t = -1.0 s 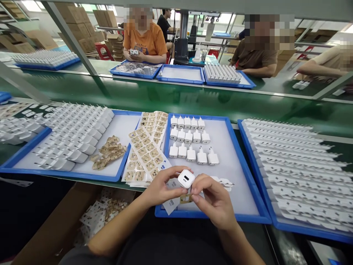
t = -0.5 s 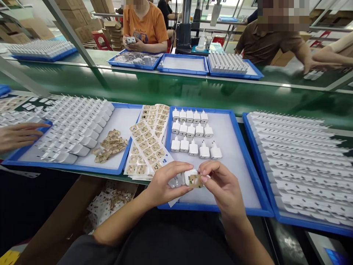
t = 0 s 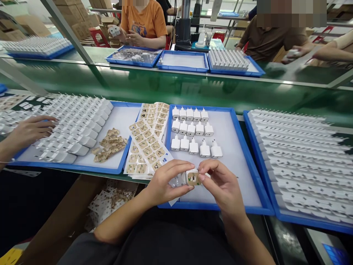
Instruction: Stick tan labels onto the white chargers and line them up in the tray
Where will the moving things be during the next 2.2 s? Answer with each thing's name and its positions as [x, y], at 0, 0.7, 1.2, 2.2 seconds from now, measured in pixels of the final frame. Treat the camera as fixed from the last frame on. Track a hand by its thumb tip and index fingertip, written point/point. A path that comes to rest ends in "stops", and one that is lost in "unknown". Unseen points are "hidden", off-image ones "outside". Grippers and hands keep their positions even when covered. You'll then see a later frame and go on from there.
tan label: [193, 178] [189, 177] [189, 178] [193, 186]
right hand: [200, 174]/[202, 175] [195, 171]/[197, 171] [195, 174]/[192, 170] [196, 190]/[195, 193]

